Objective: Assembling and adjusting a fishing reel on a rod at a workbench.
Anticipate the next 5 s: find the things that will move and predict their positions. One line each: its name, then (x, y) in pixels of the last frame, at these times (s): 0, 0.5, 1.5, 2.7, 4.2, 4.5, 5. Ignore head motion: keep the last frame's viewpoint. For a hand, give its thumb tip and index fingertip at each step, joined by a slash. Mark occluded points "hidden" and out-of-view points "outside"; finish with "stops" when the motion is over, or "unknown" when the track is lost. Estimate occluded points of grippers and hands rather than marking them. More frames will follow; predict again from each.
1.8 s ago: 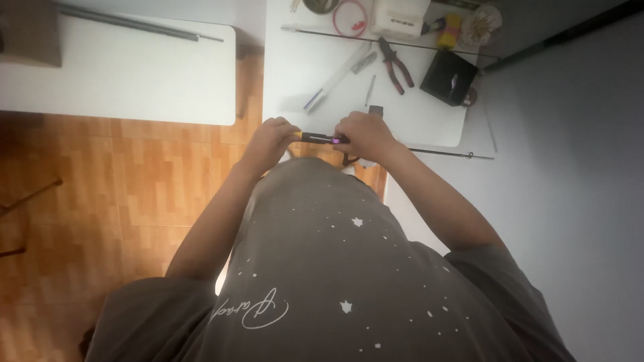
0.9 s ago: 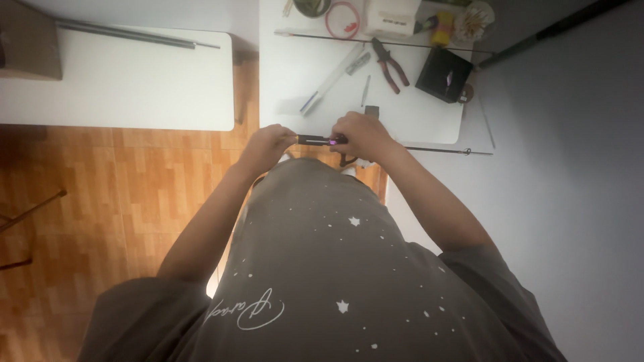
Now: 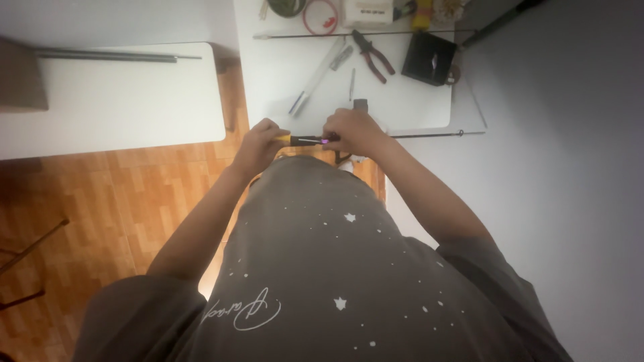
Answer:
yellow-handled screwdriver: (288, 139) (290, 142) (290, 144) (288, 148) (294, 153) (290, 148) (286, 143)
left hand: (284, 143)/(286, 133) (288, 144)/(289, 139) (289, 150)/(288, 144) (289, 155)/(281, 140) (297, 145)/(290, 150) (298, 154)/(290, 147) (295, 149)/(286, 143)

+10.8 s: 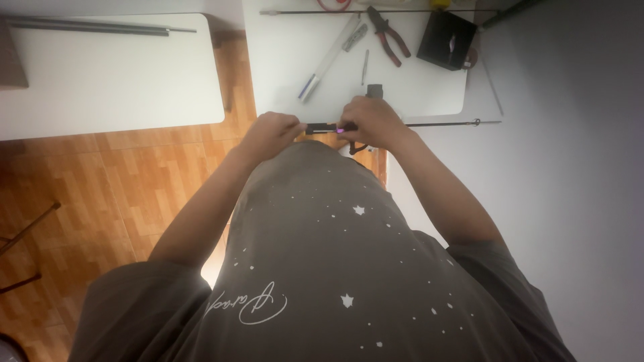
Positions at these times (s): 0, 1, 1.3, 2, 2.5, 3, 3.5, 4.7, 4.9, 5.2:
yellow-handled screwdriver: (304, 132) (301, 128) (304, 130) (299, 129) (299, 131) (300, 131) (299, 132) (375, 103) (394, 104) (394, 107)
left hand: (304, 126)/(295, 133) (301, 132)/(298, 129) (304, 128)/(292, 133) (297, 132)/(296, 127) (301, 138)/(293, 127) (296, 125)/(285, 133) (300, 137)/(295, 133) (325, 132)/(324, 124) (319, 130)/(320, 128) (318, 130)/(316, 129)
right hand: (340, 139)/(349, 133) (340, 138)/(349, 132) (340, 138)/(349, 133) (339, 138)/(348, 131) (340, 136)/(347, 130) (340, 139)/(349, 133) (340, 139)/(348, 133) (392, 90)/(383, 93) (414, 90)/(401, 95) (413, 94)/(399, 100)

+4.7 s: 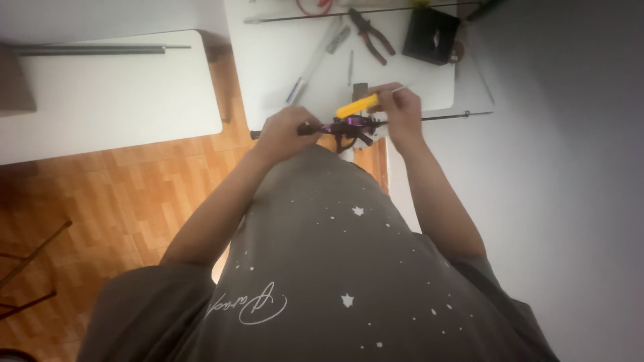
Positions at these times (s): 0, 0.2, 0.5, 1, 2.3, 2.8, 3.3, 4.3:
yellow-handled screwdriver: (366, 103) (385, 102) (385, 105) (376, 108) (377, 111) (394, 103) (403, 104) (419, 106)
black and purple fishing reel on a rod: (349, 129) (345, 128) (343, 130) (338, 128) (335, 128) (342, 126) (342, 120) (345, 127)
left hand: (318, 134)/(317, 126) (313, 133)/(313, 130) (311, 133)/(310, 132) (312, 133)/(307, 130) (305, 135)/(297, 135) (337, 128)/(335, 119) (352, 127)/(349, 123) (333, 131)/(336, 121)
right hand: (382, 88)/(373, 92) (404, 87)/(391, 93) (403, 91)/(391, 98) (392, 94)/(381, 100) (392, 97)/(381, 102) (375, 112)/(373, 109) (360, 127)/(357, 118) (408, 102)/(409, 102)

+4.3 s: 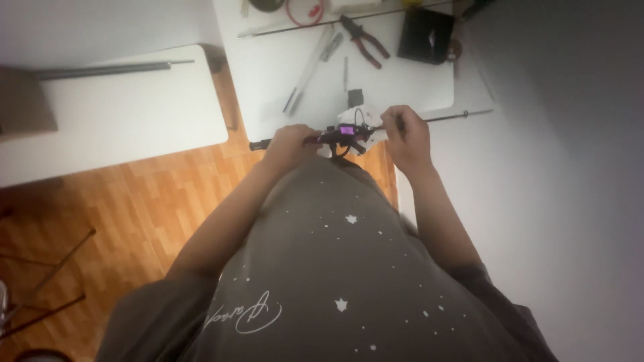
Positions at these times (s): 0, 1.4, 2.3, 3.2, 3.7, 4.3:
yellow-handled screwdriver: (397, 121) hidden (444, 22) (442, 13) (395, 54) (400, 29)
black and purple fishing reel on a rod: (343, 136) (346, 151) (346, 151) (346, 151) (346, 151) (353, 147)
left hand: (318, 147)/(321, 136) (365, 129)/(368, 107) (310, 123)/(312, 121) (304, 124)/(311, 126) (324, 123)/(322, 113) (330, 130)/(329, 113)
right hand: (386, 118)/(388, 117) (377, 125)/(376, 121) (435, 36)/(436, 31) (435, 25)/(434, 22) (401, 66)/(391, 55) (404, 48)/(400, 46)

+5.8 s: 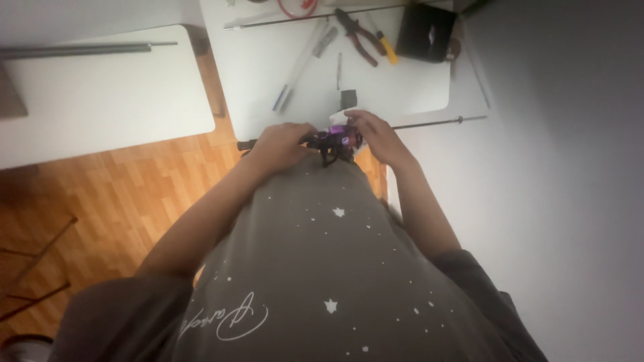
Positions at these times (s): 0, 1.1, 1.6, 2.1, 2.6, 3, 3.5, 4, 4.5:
black and purple fishing reel on a rod: (336, 140) (346, 137) (347, 134) (349, 127) stops
left hand: (314, 150)/(313, 135) (330, 141)/(326, 135) (338, 172)/(345, 161) (338, 172)/(334, 161) (333, 175)/(329, 168) (335, 178)/(338, 171) (341, 172)/(342, 169) (342, 154)/(339, 147) (326, 149)/(324, 143)
right hand: (359, 121)/(347, 115) (360, 131)/(349, 131) (360, 129)/(354, 127) (357, 120)/(357, 117) (354, 121)/(358, 107) stops

